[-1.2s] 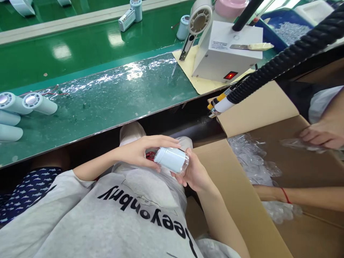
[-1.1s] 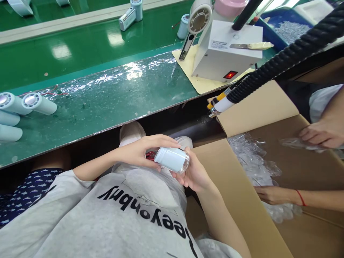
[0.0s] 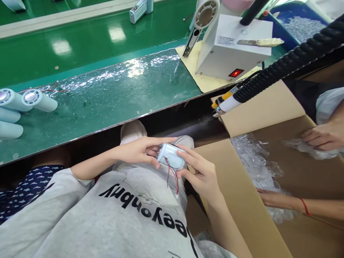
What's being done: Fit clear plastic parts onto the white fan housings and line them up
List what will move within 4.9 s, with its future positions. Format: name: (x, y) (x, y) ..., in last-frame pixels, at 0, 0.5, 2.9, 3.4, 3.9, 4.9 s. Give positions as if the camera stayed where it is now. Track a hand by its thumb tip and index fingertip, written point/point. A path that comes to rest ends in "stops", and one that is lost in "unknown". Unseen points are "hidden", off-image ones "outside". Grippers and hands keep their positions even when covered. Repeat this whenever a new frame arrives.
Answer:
white fan housing: (171, 156) (173, 156) (115, 24) stops
white fan housing: (40, 100) (40, 100) (40, 100) (36, 106) (107, 120) (167, 144)
clear plastic cover: (176, 158) (179, 158) (118, 30) stops
clear plastic cover: hidden hidden hidden hidden (245, 146) (180, 145)
left hand: (162, 170)/(180, 138) (164, 170)/(179, 139) (101, 79)/(94, 68) (59, 107)/(44, 105) (114, 103)/(119, 118) (167, 157)/(175, 137)
right hand: (173, 168)/(173, 152) (174, 168)/(185, 151) unknown

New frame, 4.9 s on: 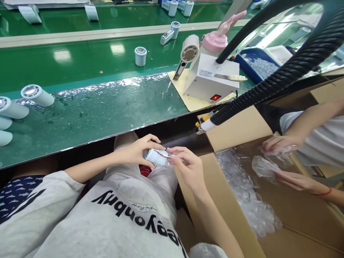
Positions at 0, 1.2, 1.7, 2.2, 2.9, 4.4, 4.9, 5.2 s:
white fan housing: (157, 157) (160, 161) (159, 163) (159, 165) (158, 164) hidden (127, 58) (127, 58)
white fan housing: (38, 95) (38, 95) (38, 95) (38, 95) (38, 95) (38, 95) (38, 95) (51, 98)
clear plastic cover: (169, 158) (170, 163) (171, 165) (170, 168) (169, 168) hidden (128, 60) (128, 60)
left hand: (157, 169)/(165, 150) (156, 176)/(171, 150) (154, 179)/(171, 152) (152, 181)/(171, 153) (153, 179)/(168, 157) unknown
right hand: (169, 154)/(169, 162) (165, 175)/(169, 156) (169, 169)/(169, 156) (172, 160)/(165, 161) (176, 153)/(157, 174) (232, 163)/(237, 163) unknown

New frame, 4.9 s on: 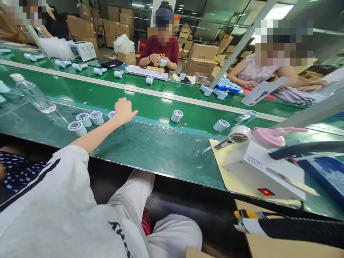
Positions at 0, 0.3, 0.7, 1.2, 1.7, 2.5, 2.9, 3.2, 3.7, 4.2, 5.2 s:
white fan housing: (112, 115) (123, 119) (167, 188) (182, 212) (185, 216) (185, 225) (185, 226) (185, 228) (183, 230) stops
clear plastic cover: hidden hidden (190, 212) (193, 229) (201, 233) (195, 238) (196, 240) (194, 239) (193, 245) (193, 243) (186, 239)
left hand: (139, 113)/(131, 106) (131, 120)/(123, 116) (179, 179)/(174, 186) (182, 231)/(192, 212) (178, 231)/(194, 210) (174, 242)/(201, 225) (173, 241)/(201, 225) (171, 240)/(200, 225) (168, 239)/(198, 228) (169, 239)/(197, 231) (167, 237)/(191, 216)

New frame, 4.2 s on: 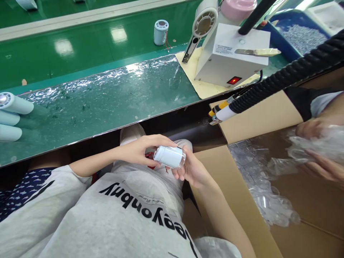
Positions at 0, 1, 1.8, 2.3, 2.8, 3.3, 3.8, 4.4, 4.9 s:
white fan housing: (169, 156) (168, 157) (116, 31) (122, 37) stops
white fan housing: hidden hidden hidden (51, 108) (97, 116) (154, 142) (163, 148) (164, 154) (164, 154)
clear plastic cover: (180, 158) (174, 159) (117, 34) (122, 40) stops
clear plastic cover: hidden hidden hidden hidden (197, 153) (172, 147) (175, 151) (176, 157) (175, 156)
left hand: (161, 168)/(179, 149) (159, 168)/(174, 141) (129, 41)/(115, 31) (54, 78)/(32, 79) (96, 96)/(105, 112) (162, 143)/(163, 139) (161, 164)/(174, 140) (160, 170)/(178, 142) (157, 169)/(176, 144)
right hand: (180, 141)/(164, 160) (170, 166)/(169, 151) (242, 144)/(246, 144) unknown

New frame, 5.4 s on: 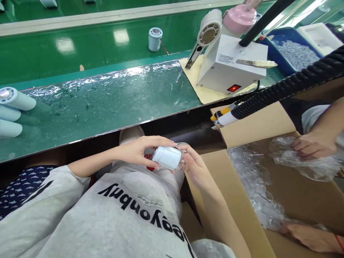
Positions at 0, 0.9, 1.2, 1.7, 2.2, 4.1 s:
white fan housing: (168, 157) (167, 154) (167, 154) (168, 157) (168, 158) (143, 44)
white fan housing: (17, 99) (17, 99) (17, 99) (17, 99) (17, 99) (94, 109)
clear plastic cover: (179, 160) (177, 157) (175, 157) (174, 160) (173, 161) (143, 47)
left hand: (160, 171)/(180, 148) (162, 168)/(174, 144) (163, 167)/(173, 142) (157, 170)/(173, 142) (158, 168)/(173, 143) (96, 100)/(102, 108)
right hand: (183, 152)/(175, 152) (188, 152)/(165, 152) (168, 169)/(169, 154) (169, 169)/(167, 149) (170, 169)/(167, 148) (177, 162)/(171, 147)

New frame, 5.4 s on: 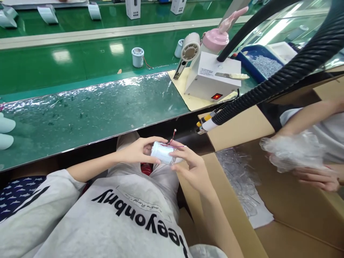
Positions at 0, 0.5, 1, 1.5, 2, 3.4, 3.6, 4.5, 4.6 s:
white fan housing: (162, 152) (161, 160) (160, 164) (160, 164) (159, 165) (160, 165) (161, 167) (157, 175) (158, 175)
clear plastic cover: (175, 157) (173, 164) (173, 165) (173, 166) (173, 169) (170, 168) (172, 170) (180, 184) (180, 184)
left hand: (161, 165)/(169, 144) (157, 176)/(174, 150) (156, 177)/(174, 152) (155, 177)/(173, 153) (154, 180)/(173, 154) (156, 178)/(168, 151) (156, 178)/(165, 153) (152, 186)/(166, 174) (152, 188)/(167, 179)
right hand: (169, 161)/(168, 157) (168, 173)/(170, 157) (171, 170)/(171, 156) (175, 158)/(170, 158) (176, 153)/(163, 162) (165, 175)/(169, 165) (165, 176)/(171, 166) (173, 184)/(169, 200) (176, 185)/(172, 199)

